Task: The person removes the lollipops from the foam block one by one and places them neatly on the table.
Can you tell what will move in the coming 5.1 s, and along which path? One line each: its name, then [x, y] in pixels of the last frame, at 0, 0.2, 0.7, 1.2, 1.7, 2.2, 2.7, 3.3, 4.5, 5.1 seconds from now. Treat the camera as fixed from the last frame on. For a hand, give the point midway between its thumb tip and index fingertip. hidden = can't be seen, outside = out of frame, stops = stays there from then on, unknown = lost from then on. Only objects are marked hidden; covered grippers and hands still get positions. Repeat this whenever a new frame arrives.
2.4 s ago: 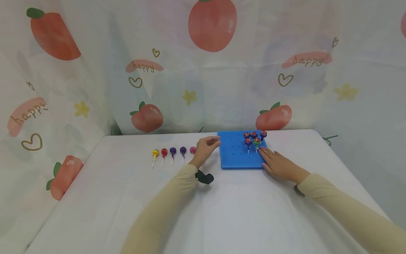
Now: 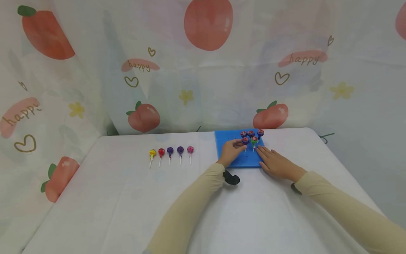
purple lollipop: [246, 141] [246, 141] [245, 143] [245, 144] [244, 143] [239, 139] [235, 139] [216, 136] [189, 157] [187, 165]
left hand: [252, 143] [252, 143] [252, 143] [253, 145] [253, 144] [248, 141] [244, 141] [225, 140] [198, 162] [196, 170]

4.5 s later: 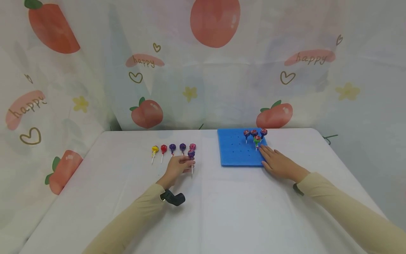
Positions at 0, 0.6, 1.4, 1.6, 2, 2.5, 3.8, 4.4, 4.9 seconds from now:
purple lollipop: [192, 155] [190, 162] [191, 167] stops
left hand: [201, 160] [198, 168] [198, 172] [199, 172] [199, 173] [198, 173] [199, 173] [197, 172] [193, 162]

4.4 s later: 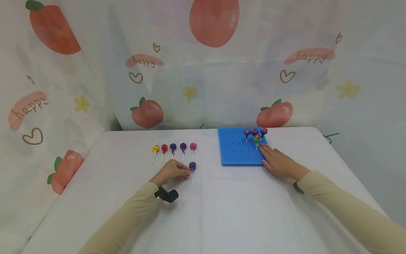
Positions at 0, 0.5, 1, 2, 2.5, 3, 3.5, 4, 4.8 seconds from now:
left hand: [198, 172] [193, 161] [201, 148] [227, 138] [239, 134] [245, 133] [251, 135] [255, 136] [255, 138]

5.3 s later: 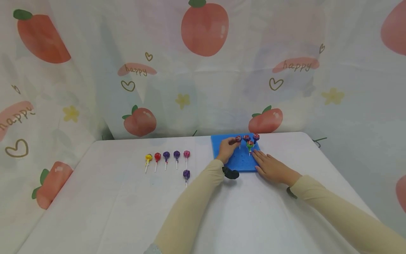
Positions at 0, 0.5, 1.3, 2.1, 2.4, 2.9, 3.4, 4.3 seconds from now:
purple lollipop: [239, 140] [237, 137] [236, 135] [227, 137] [223, 140] [216, 144] [207, 146] [180, 153]
left hand: [247, 141] [245, 140] [245, 138] [235, 142] [231, 146] [223, 150] [215, 152] [190, 158]

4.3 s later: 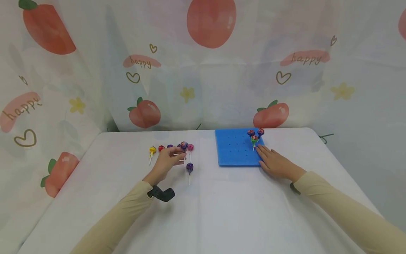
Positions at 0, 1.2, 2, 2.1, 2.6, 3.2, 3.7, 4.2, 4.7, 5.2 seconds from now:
purple lollipop: [184, 147] [180, 165] stops
left hand: [193, 153] [187, 171] [186, 173] [186, 173] [186, 174] [186, 175] [186, 175] [184, 170] [183, 155] [192, 147]

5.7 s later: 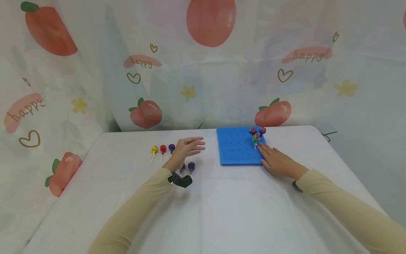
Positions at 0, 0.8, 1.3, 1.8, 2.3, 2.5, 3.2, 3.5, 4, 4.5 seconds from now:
left hand: [209, 139] [238, 134] [252, 135] [259, 139] [262, 140] [262, 142] [263, 143] [263, 142] [265, 139] [261, 139]

